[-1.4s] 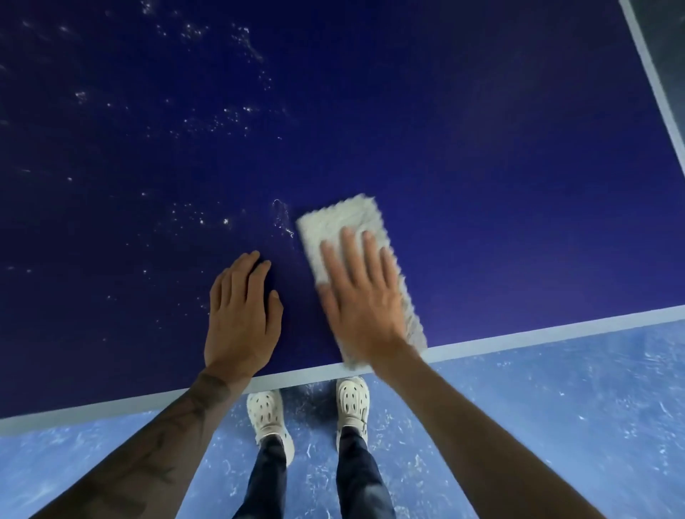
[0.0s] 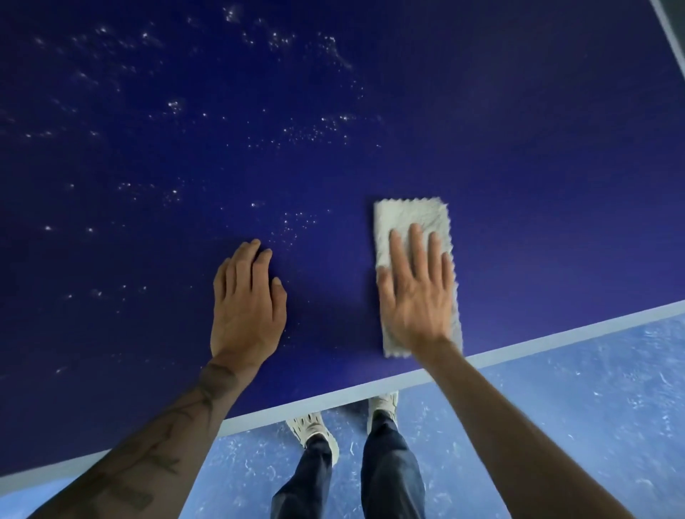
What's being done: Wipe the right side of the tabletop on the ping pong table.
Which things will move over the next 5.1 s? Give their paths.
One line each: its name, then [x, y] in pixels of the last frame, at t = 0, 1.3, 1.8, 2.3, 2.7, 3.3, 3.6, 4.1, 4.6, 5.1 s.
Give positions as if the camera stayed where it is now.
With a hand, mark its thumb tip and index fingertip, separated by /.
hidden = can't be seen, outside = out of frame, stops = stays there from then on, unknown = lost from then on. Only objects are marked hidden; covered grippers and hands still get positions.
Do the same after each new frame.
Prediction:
white cleaning cloth: [417, 277] [375, 151] [381, 111] [372, 103] [353, 122] [338, 73] [283, 39] [283, 22] [287, 24] [252, 22]
left hand: [269, 278]/[260, 254] [259, 164]/[243, 140] [251, 165]/[237, 141] [253, 162]/[238, 141] [245, 135]/[228, 115] [239, 128]/[220, 106] [238, 129]/[220, 107] [238, 130]/[221, 107] [194, 130]/[172, 110] [148, 142]/[131, 121]
right hand: [387, 267]/[399, 232] [345, 141]/[355, 108] [353, 102]/[365, 71] [344, 96]/[349, 66] [323, 122]/[319, 91] [310, 74]/[305, 43] [252, 35]/[252, 3] [249, 15]/outside [254, 13]/outside [219, 10]/outside

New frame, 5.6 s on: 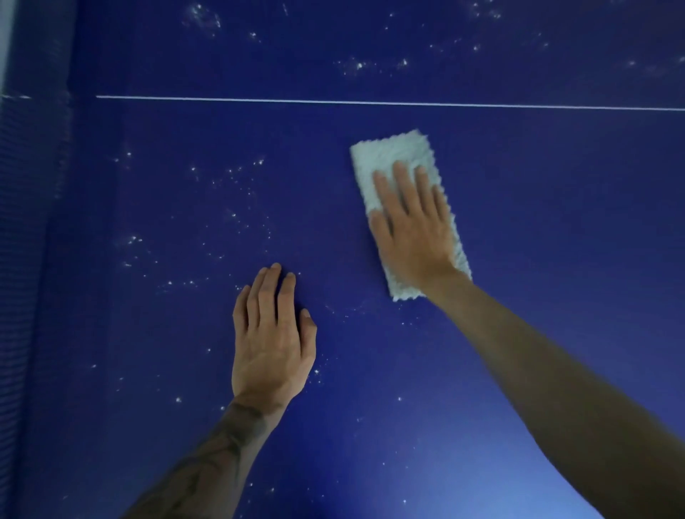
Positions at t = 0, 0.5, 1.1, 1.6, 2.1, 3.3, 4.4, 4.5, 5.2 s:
white cleaning cloth: [410, 214] [424, 275] [466, 317] [471, 381] [446, 425] [540, 441] [504, 487] [470, 480] outside
left hand: [295, 307]/[280, 276] [294, 307]/[279, 276] [289, 312]/[281, 279] [296, 343]/[290, 306] [309, 448]/[289, 406] [311, 449]/[292, 406] [307, 447]/[293, 410] [307, 447]/[293, 411] outside/[241, 476]
right hand: [378, 210]/[383, 169] [392, 269]/[396, 229] [433, 303]/[448, 263] [438, 372]/[442, 327] [410, 426]/[406, 374] [503, 430]/[510, 381] [467, 472]/[481, 422] [433, 462]/[452, 414] outside/[321, 475]

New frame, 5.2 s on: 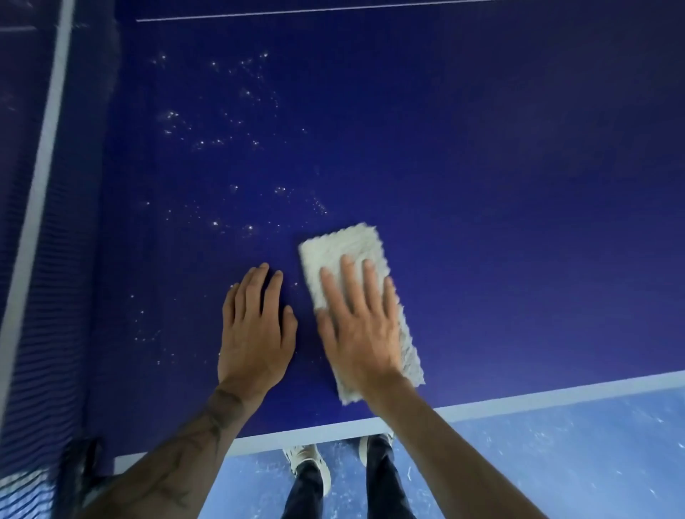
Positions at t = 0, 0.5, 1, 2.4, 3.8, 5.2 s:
white cleaning cloth: [360, 312] [371, 332] [385, 326] [335, 190] [239, 68] [282, 121]
left hand: [281, 305]/[270, 274] [281, 305]/[271, 274] [278, 305]/[269, 275] [217, 214]/[202, 191] [213, 178]/[195, 158] [168, 237]/[168, 221]
right hand: [327, 306]/[334, 266] [339, 325]/[349, 284] [352, 311]/[370, 273] [303, 191]/[305, 159] [206, 65]/[209, 36] [252, 117]/[259, 86]

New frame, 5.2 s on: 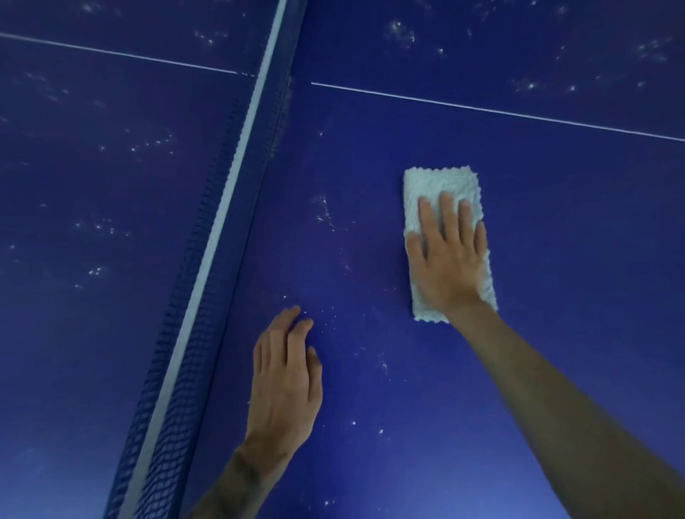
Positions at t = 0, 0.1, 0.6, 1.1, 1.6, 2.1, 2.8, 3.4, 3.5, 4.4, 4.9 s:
white cleaning cloth: [448, 243] [417, 247] [412, 274] [428, 332] [443, 374] [439, 424] [438, 454] [493, 508] outside outside [322, 475]
left hand: [300, 347]/[302, 325] [305, 364]/[303, 338] [306, 364]/[303, 337] [304, 364]/[301, 339] [306, 366]/[303, 340] [283, 463]/[275, 421] [281, 464]/[274, 422] [279, 465]/[274, 422] [279, 465]/[274, 422] [246, 468]/[242, 426] [242, 464]/[238, 422]
right hand: [418, 232]/[431, 196] [382, 235]/[397, 198] [379, 260]/[395, 224] [396, 312]/[417, 275] [409, 353]/[431, 314] [405, 405]/[424, 359] [403, 441]/[416, 391] [456, 487]/[472, 437] [477, 494]/[497, 447] outside/[325, 471] [288, 461]/[302, 409]

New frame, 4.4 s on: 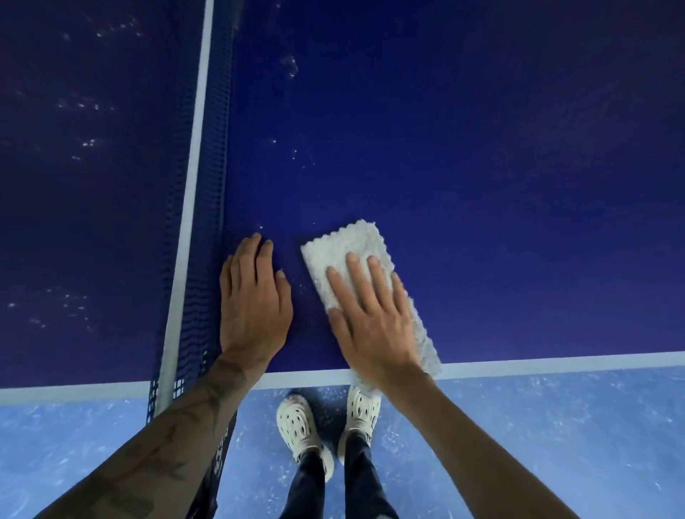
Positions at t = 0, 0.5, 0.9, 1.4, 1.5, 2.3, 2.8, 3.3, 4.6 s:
white cleaning cloth: [369, 307] [337, 267] [342, 141] [347, 54] [327, 28] [275, 6] [276, 29] [275, 68] [294, 184]
left hand: [271, 272]/[260, 246] [267, 271]/[256, 245] [267, 264]/[258, 241] [269, 190]/[250, 176] [269, 191]/[250, 178] [267, 180]/[252, 177] [270, 194]/[253, 183] [269, 191]/[254, 182] [248, 287]/[225, 272]
right hand: [338, 306]/[339, 267] [306, 261]/[310, 225] [313, 133]/[323, 101] [320, 50]/[316, 21] [300, 22]/outside [244, 12]/outside [244, 39]/[227, 15] [242, 79]/[225, 54] [273, 205]/[243, 179]

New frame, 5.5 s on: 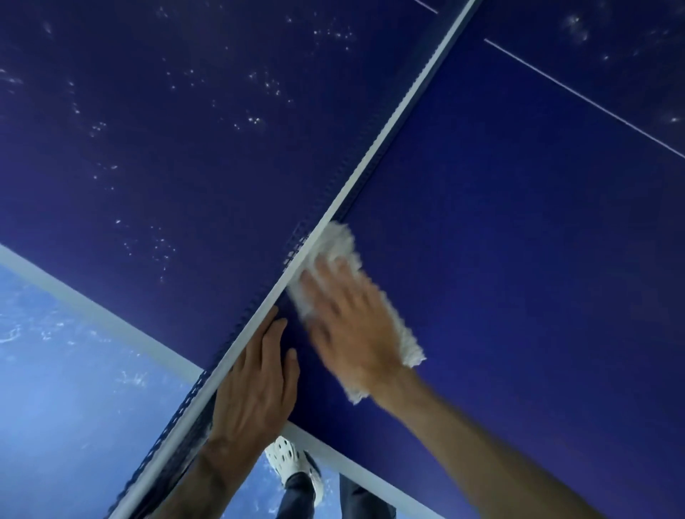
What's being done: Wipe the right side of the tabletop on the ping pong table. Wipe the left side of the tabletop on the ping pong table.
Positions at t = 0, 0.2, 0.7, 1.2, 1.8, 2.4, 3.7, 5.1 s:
white cleaning cloth: [352, 311] [374, 311] [342, 331] [313, 342] [289, 394] [272, 484] outside [378, 77]
left hand: [285, 346]/[277, 321] [271, 366]/[276, 341] [265, 366]/[270, 346] [238, 391]/[247, 366] [203, 456]/[215, 423] outside outside [252, 56]/[272, 30]
right hand: [314, 312]/[313, 269] [343, 313]/[339, 272] [304, 336]/[299, 292] [269, 346]/[268, 300] [251, 391]/[258, 346] [253, 502]/[239, 460] outside [376, 70]/[394, 40]

